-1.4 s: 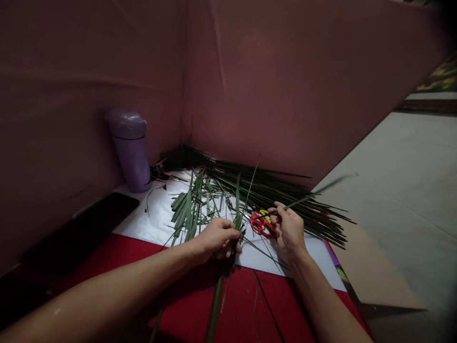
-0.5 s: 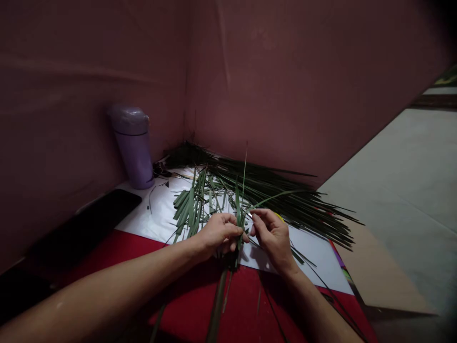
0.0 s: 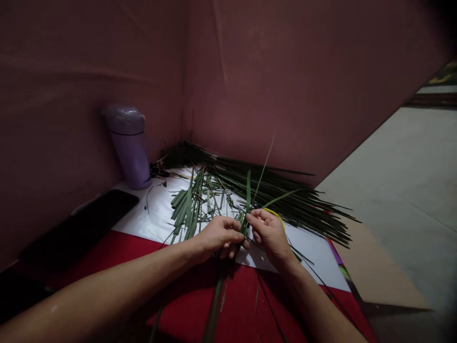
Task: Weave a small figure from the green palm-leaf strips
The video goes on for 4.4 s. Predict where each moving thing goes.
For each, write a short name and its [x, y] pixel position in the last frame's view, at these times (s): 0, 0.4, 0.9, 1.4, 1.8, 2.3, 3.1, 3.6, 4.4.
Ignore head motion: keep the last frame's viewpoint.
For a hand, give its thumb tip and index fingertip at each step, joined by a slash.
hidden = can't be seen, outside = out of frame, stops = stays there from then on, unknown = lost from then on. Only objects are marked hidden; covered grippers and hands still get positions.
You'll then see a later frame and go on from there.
woven green palm-leaf figure: [245, 229] [246, 230] [243, 228] [242, 229] [241, 227] [238, 223] [233, 209] [228, 203] [217, 193]
left hand: [247, 238]/[247, 241] [247, 247]/[248, 243] [246, 234]/[240, 239] [247, 233]/[243, 239] [245, 228]/[243, 234] [242, 221]/[242, 226] [235, 208]/[230, 215] [229, 203]/[222, 210] [223, 195]/[224, 193]
right hand: [248, 214]/[250, 219] [251, 212]/[253, 220] [250, 212]/[252, 216] [251, 212]/[248, 216] [252, 213]/[249, 207] [271, 217]/[268, 217] [268, 226]/[265, 223] [283, 200]/[277, 195] [246, 219]/[246, 214]

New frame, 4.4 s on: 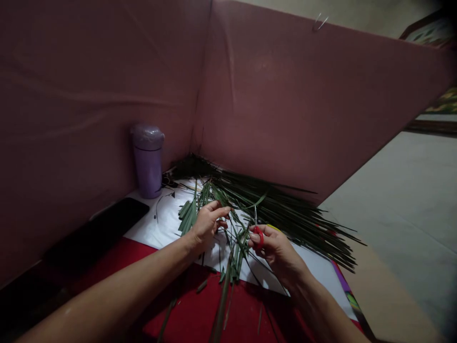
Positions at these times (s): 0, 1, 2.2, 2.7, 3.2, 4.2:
woven green palm-leaf figure: [225, 207] [233, 216] [229, 221] [230, 221] stops
small red-handled scissors: [257, 232] [260, 238] [251, 249] [250, 247] stops
left hand: [231, 209]/[231, 208] [239, 218]/[238, 215] [234, 216]/[227, 218] [235, 217]/[228, 219] [234, 217]/[228, 219] [237, 221]/[228, 222]
right hand: [251, 234]/[252, 229] [253, 239]/[254, 232] [250, 254]/[246, 245] stops

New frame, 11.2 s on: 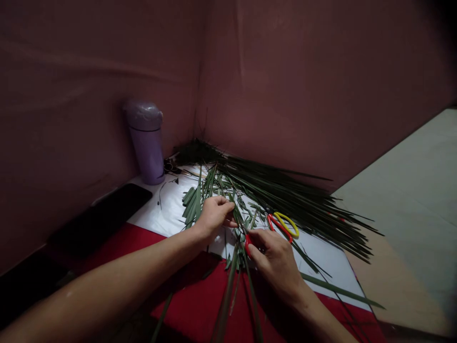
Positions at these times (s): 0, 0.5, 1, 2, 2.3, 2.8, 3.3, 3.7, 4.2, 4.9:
small red-handled scissors: [247, 241] [248, 242] [248, 243] [248, 240] [248, 240] [248, 243] [261, 233] [262, 237] [261, 242] [261, 243]
right hand: [251, 243]/[247, 241] [251, 243]/[247, 237] [252, 245]/[248, 237] [252, 243]/[247, 235] [252, 242]/[247, 238] [252, 245]/[247, 236] [256, 233]/[256, 224] [260, 238]/[256, 227] [258, 245]/[253, 237] [259, 246]/[253, 240]

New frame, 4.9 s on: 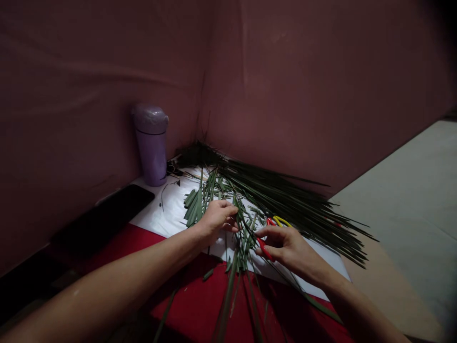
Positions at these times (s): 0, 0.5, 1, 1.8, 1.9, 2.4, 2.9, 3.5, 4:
right hand: [260, 249]/[254, 243] [261, 254]/[258, 248] [263, 253]/[260, 253] [263, 248]/[258, 251] [264, 248]/[260, 253] [260, 248]/[253, 251] stops

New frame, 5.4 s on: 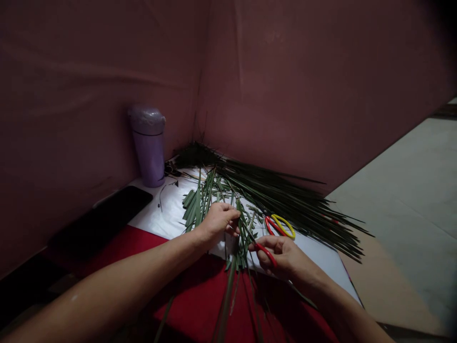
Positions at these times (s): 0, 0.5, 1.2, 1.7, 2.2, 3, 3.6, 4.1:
small red-handled scissors: [262, 251] [266, 250] [268, 247] [269, 246] [267, 250] [268, 221] [263, 219] [259, 217]
left hand: [242, 213]/[239, 217] [243, 216]/[241, 219] [245, 215]/[242, 219] [245, 214]/[242, 217] [244, 214]/[241, 217] [240, 210]/[236, 213] [237, 210]/[234, 209] [238, 211]/[233, 210]
right hand: [257, 254]/[254, 253] [262, 253]/[255, 253] [265, 248]/[264, 254] [267, 243]/[259, 250] [261, 253]/[256, 255] [273, 221]/[267, 220] [252, 224]/[246, 224] [266, 220]/[263, 220]

